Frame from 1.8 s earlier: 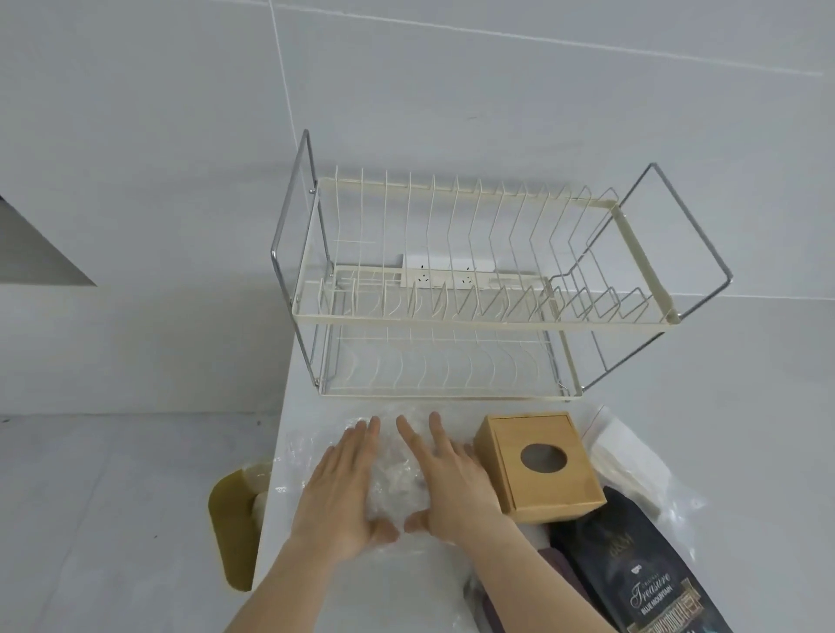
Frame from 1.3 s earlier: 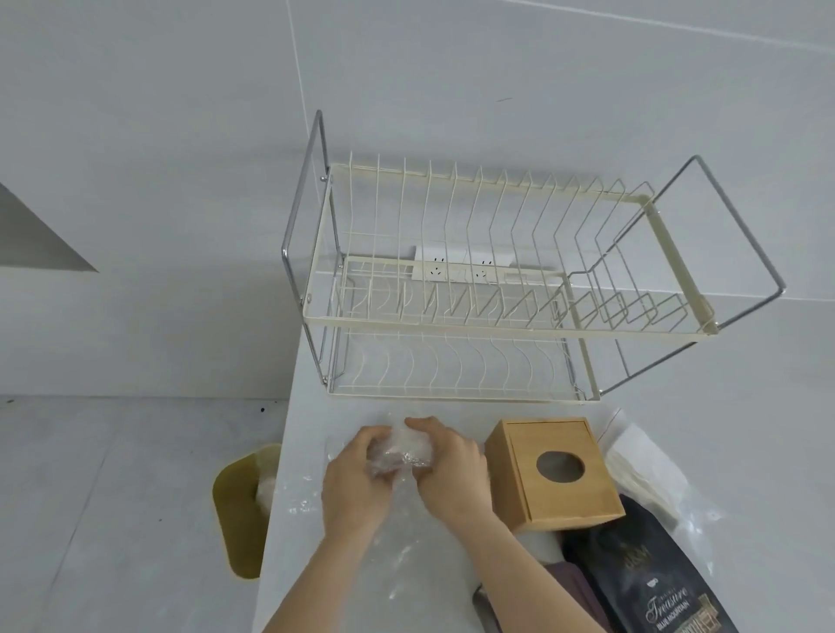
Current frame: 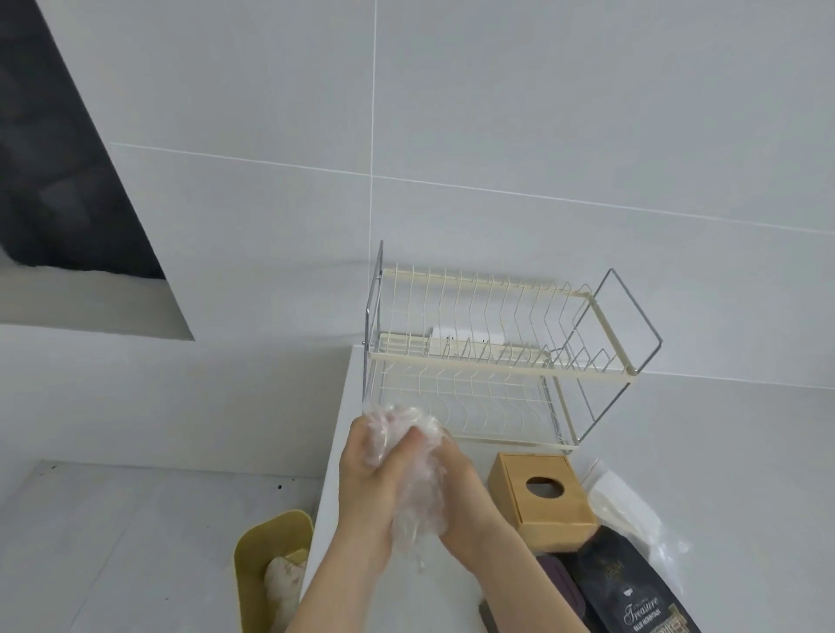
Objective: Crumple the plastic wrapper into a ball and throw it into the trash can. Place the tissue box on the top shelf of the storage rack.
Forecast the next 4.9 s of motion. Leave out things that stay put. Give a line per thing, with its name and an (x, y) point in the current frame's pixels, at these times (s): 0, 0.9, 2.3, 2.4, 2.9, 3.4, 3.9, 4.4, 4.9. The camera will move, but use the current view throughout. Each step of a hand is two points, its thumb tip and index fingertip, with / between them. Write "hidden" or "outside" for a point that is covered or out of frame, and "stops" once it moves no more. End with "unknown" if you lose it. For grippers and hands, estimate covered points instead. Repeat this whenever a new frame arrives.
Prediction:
clear plastic wrapper: (411, 467) (307, 488) (307, 591) (303, 592) (303, 592) (303, 592) hidden hidden hidden
wooden tissue box: (541, 500) (541, 500) (541, 500) (541, 500) (541, 500) (541, 500) (541, 500) (536, 499) (532, 485)
left hand: (425, 434)/(405, 423) (321, 491)/(292, 449) (257, 564)/(236, 546) (253, 560)/(235, 543) (236, 530)/(225, 508) (251, 482)/(234, 457) (435, 451)/(411, 428) (569, 505)/(512, 467) (550, 509)/(505, 458)
right hand: (419, 434)/(396, 430) (320, 451)/(315, 435) (284, 557)/(290, 530) (283, 551)/(291, 529) (251, 531)/(266, 508) (265, 483)/(273, 453) (470, 443)/(471, 416) (562, 492)/(584, 472) (561, 499)/(567, 470)

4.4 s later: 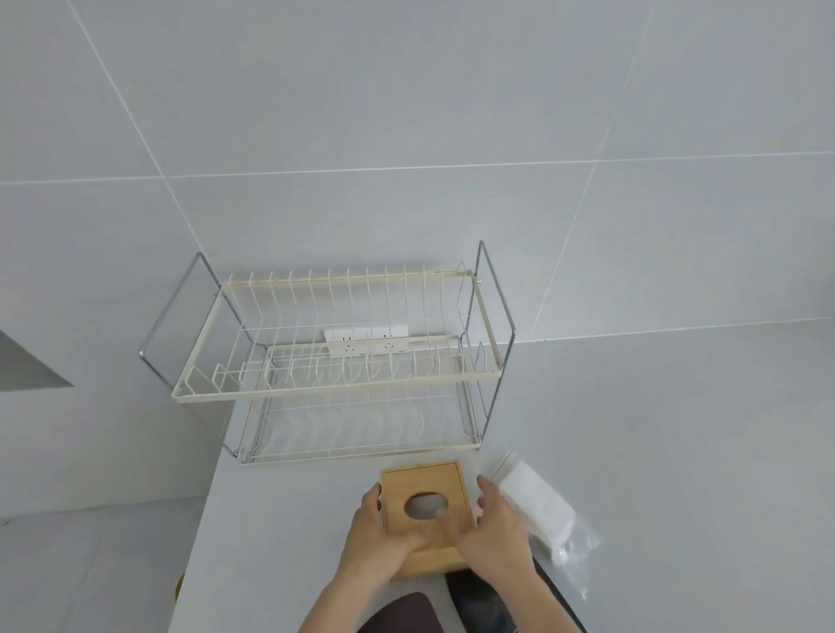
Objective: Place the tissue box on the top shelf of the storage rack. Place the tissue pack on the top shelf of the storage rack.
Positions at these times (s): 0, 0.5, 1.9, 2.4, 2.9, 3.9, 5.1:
wooden tissue box: (425, 514) (416, 502) hidden hidden (289, 358) stops
white tissue pack in clear plastic: (543, 510) (543, 510) (543, 510) (543, 510) (543, 510) (540, 509) (389, 401)
left hand: (439, 528)/(391, 486) (416, 538)/(377, 479) unknown
right hand: (436, 511)/(475, 477) (428, 524)/(447, 482) unknown

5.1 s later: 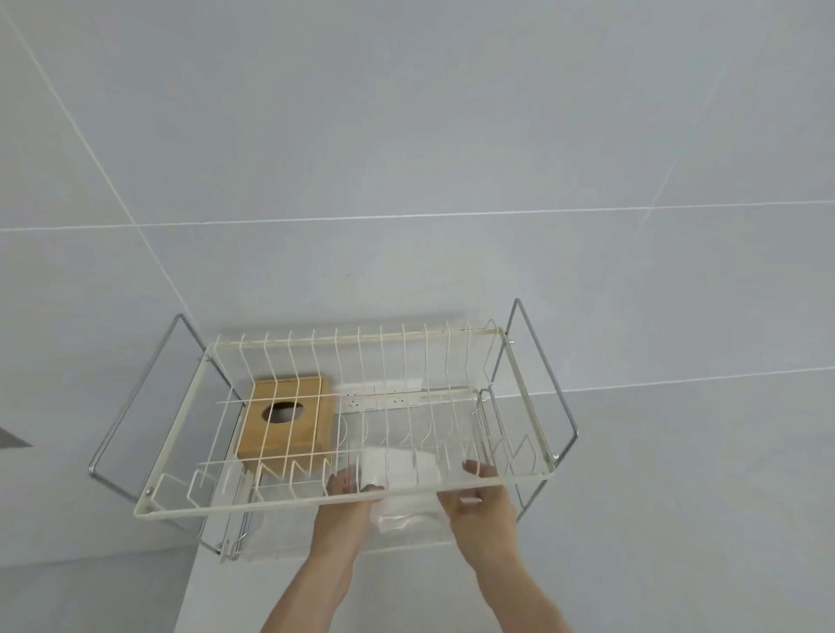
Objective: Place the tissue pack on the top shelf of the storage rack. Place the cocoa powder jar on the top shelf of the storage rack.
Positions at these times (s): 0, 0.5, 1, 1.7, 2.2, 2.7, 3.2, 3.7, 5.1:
white tissue pack in clear plastic: (404, 484) (402, 446) (399, 416) stops
dark brown Hershey's cocoa jar: hidden hidden hidden hidden outside outside outside (356, 473) (273, 376)

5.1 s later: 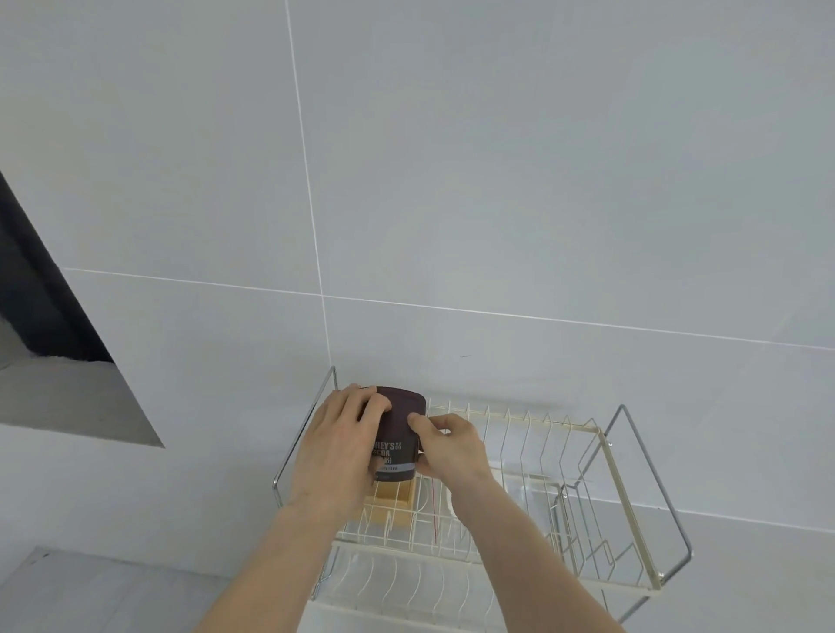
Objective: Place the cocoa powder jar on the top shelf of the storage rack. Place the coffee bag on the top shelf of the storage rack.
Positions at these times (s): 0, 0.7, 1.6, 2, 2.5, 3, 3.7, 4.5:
dark brown Hershey's cocoa jar: (397, 433) (376, 424) (369, 432) stops
black coffee bag: hidden hidden outside outside outside outside (586, 416) (560, 417)
left hand: (370, 473)/(384, 418) (396, 474)/(385, 415) outside outside outside (802, 509)/(740, 465) (507, 406)/(488, 379) (496, 456)/(469, 438)
right hand: (406, 412)/(411, 426) (437, 411)/(445, 412) outside outside outside outside (536, 404)/(556, 388) (524, 452)/(538, 444)

